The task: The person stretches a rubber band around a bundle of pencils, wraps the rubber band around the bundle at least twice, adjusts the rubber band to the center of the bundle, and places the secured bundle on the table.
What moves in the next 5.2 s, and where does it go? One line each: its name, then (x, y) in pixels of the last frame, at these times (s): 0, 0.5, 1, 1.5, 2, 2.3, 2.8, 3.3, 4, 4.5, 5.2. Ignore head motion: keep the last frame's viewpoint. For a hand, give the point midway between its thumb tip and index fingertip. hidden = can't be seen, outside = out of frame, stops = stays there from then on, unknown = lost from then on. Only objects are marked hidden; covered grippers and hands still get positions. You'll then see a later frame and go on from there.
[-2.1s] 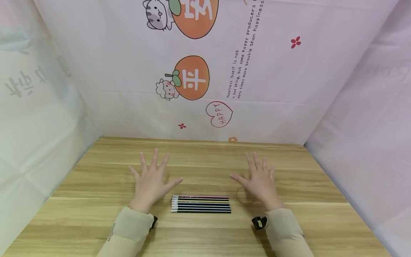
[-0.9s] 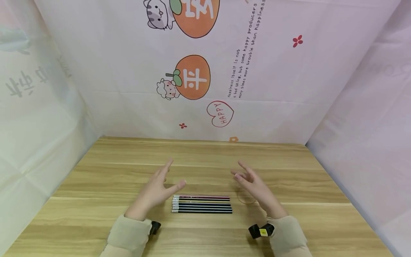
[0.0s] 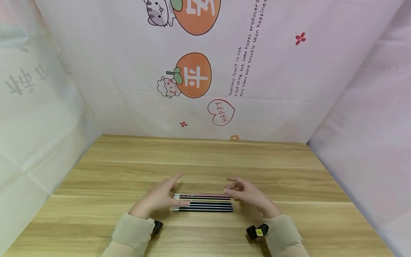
bundle of pencils: (203, 203) (203, 203) (203, 203) (203, 203) (203, 203) (203, 203) (203, 202) (203, 203) (204, 197) (202, 190) (204, 187)
left hand: (190, 187) (191, 199) (189, 203) (189, 204) (188, 205) (188, 206) (188, 205) (188, 207) (187, 203) (188, 197) (196, 185)
right hand: (230, 184) (226, 191) (224, 200) (223, 202) (224, 204) (224, 205) (224, 206) (226, 208) (227, 202) (225, 192) (227, 184)

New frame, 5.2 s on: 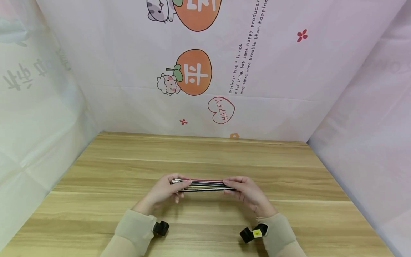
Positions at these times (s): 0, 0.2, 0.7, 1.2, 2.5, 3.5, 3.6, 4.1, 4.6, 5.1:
tan rubber band: (247, 192) (247, 192) (247, 192) (247, 192) (247, 192) (246, 196) (245, 197) (243, 198) (240, 179) (242, 178)
right hand: (227, 182) (228, 183) (228, 182) (228, 185) (252, 176) (253, 193) (253, 195) (248, 186) (247, 170) (249, 170)

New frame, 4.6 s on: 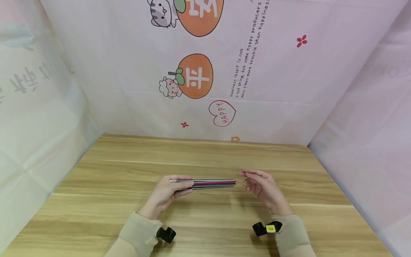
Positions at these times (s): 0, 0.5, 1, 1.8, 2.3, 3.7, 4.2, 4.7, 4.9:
tan rubber band: (241, 181) (242, 180) (239, 180) (230, 181) (226, 183) (231, 187) (230, 182) (231, 180) (231, 179)
right hand: (248, 172) (249, 173) (239, 173) (228, 180) (224, 182) (225, 176) (231, 172) (244, 170) (245, 170)

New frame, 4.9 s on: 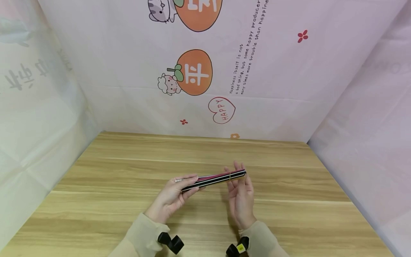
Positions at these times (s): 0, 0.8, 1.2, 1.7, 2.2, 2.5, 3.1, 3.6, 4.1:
bundle of pencils: (211, 180) (208, 177) (206, 178) (205, 180) (208, 183) (208, 184) (210, 192) (208, 182) (209, 175)
tan rubber band: (231, 176) (233, 176) (232, 176) (231, 177) (228, 180) (228, 180) (230, 192) (228, 179) (227, 170)
left hand: (201, 178) (197, 175) (196, 174) (197, 176) (201, 180) (201, 181) (204, 188) (201, 180) (198, 175)
right hand: (245, 168) (245, 168) (236, 170) (228, 176) (226, 179) (225, 178) (224, 178) (225, 175) (238, 166)

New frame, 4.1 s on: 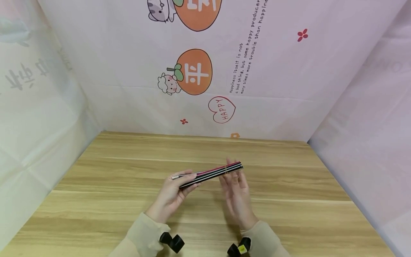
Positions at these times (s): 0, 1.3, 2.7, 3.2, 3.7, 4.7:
bundle of pencils: (209, 175) (204, 177) (203, 178) (209, 184) (206, 182) (209, 186)
tan rubber band: (227, 169) (226, 175) (222, 177) (222, 184) (220, 181) (218, 186)
left hand: (198, 174) (195, 175) (194, 178) (202, 181) (200, 180) (206, 184)
right hand: (238, 165) (227, 171) (229, 177) (225, 185) (227, 183) (220, 189)

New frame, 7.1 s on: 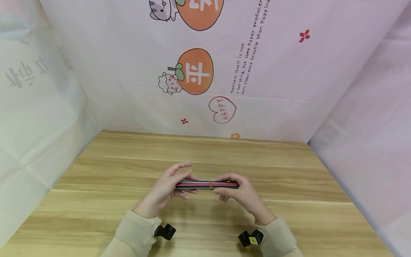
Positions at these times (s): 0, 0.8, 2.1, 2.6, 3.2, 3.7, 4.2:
left hand: (196, 168) (195, 177) (188, 175) (190, 177) stops
right hand: (220, 186) (231, 177) (235, 176) (235, 179) (235, 182) stops

